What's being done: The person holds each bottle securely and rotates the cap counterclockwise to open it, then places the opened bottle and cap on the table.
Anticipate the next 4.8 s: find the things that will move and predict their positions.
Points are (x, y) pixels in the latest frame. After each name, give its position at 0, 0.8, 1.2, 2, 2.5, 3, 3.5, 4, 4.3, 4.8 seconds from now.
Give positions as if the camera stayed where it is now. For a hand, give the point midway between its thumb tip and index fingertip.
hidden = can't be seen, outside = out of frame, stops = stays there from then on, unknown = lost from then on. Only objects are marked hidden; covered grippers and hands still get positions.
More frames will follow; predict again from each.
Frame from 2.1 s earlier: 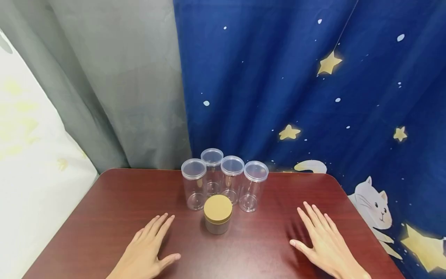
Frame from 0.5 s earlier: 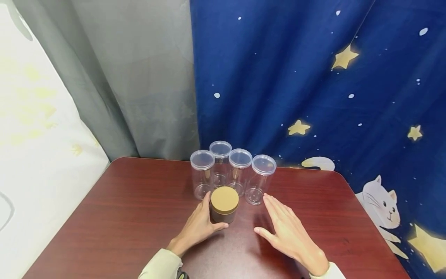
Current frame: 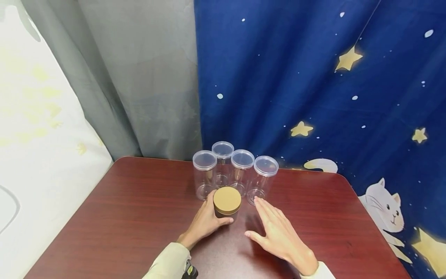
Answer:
gold lid: (227, 199) (233, 206) (236, 211) (238, 209) (238, 211) (240, 210) (237, 212) (237, 206) stops
short clear jar: (226, 214) (231, 220) (234, 224) (235, 222) stops
left hand: (220, 205) (226, 212) (231, 217) (232, 217) (235, 217) (237, 218) (235, 217) (234, 211) (235, 213) (236, 215)
right hand: (246, 217) (238, 217) (235, 214) (232, 211) stops

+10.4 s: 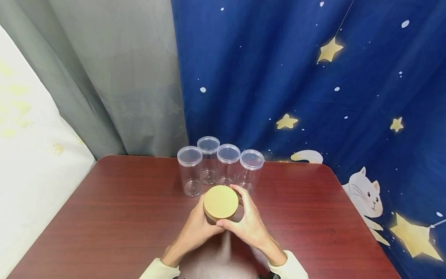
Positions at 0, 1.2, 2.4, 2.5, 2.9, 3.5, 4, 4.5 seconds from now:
gold lid: (221, 202) (221, 204) (218, 210) (218, 210) (217, 204) (219, 205) (220, 208) (218, 212)
left hand: (217, 208) (217, 210) (219, 216) (218, 216) (216, 210) (217, 211) (218, 214) (218, 220)
right hand: (220, 203) (219, 205) (218, 208) (218, 207) (219, 202) (215, 208) (214, 209) (212, 212)

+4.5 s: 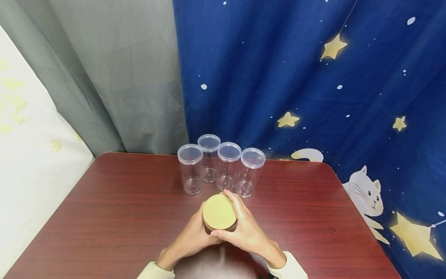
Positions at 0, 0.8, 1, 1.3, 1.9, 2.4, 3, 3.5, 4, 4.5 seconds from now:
gold lid: (220, 212) (220, 214) (220, 209) (220, 209) (221, 211) (226, 204) (237, 199) (242, 203) (246, 209) (244, 214)
short clear jar: (219, 225) (219, 226) (219, 222) (220, 222) (220, 223) (213, 217) (191, 206) (170, 203) (159, 201) (154, 199)
left hand: (219, 219) (219, 220) (217, 216) (217, 214) (218, 215) (214, 215) (187, 207) (168, 204) (155, 201) (150, 201)
right hand: (213, 212) (216, 212) (216, 208) (216, 209) (215, 212) (222, 204) (230, 197) (236, 203) (243, 210) (241, 212)

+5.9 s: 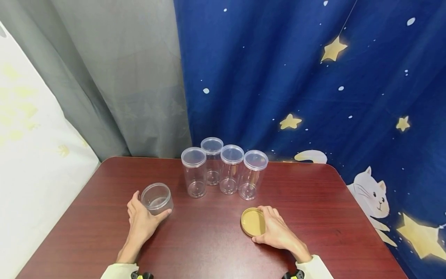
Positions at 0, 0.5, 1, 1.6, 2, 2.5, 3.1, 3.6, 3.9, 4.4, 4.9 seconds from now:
gold lid: (254, 222) (253, 218) (257, 222) (256, 223) (257, 224) (253, 223) (250, 221) (249, 221) (247, 215) stops
tall clear jar: (195, 176) (195, 176) (195, 176) (195, 175) (195, 175) (196, 182) (198, 191) (202, 198) (204, 200) (214, 210) (223, 216)
clear plastic lid: (194, 157) (194, 157) (194, 157) (193, 156) (192, 157) (193, 162) (196, 170) (201, 176) (202, 179) (214, 189) (224, 196)
left hand: (149, 202) (167, 185) (183, 173) (191, 168) (191, 168) (192, 174) (194, 183) (199, 189) (201, 192) (212, 202) (219, 209)
right hand: (251, 224) (251, 224) (251, 224) (251, 225) (251, 225) (250, 225) (251, 223) (251, 222) (248, 210) (226, 204) (222, 201)

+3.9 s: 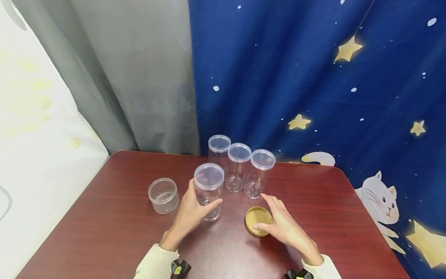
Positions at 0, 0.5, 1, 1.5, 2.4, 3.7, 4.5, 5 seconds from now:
tall clear jar: (210, 197) (220, 208) (229, 214) (235, 221) (232, 223) (226, 213) (230, 217) (230, 220)
clear plastic lid: (209, 176) (221, 187) (231, 194) (237, 200) (235, 203) (227, 193) (233, 198) (232, 202)
left hand: (207, 189) (218, 200) (225, 207) (234, 214) (233, 216) (225, 206) (228, 209) (231, 213)
right hand: (253, 210) (232, 203) (228, 199) (228, 201) (227, 206) (233, 198) (228, 201) (227, 205)

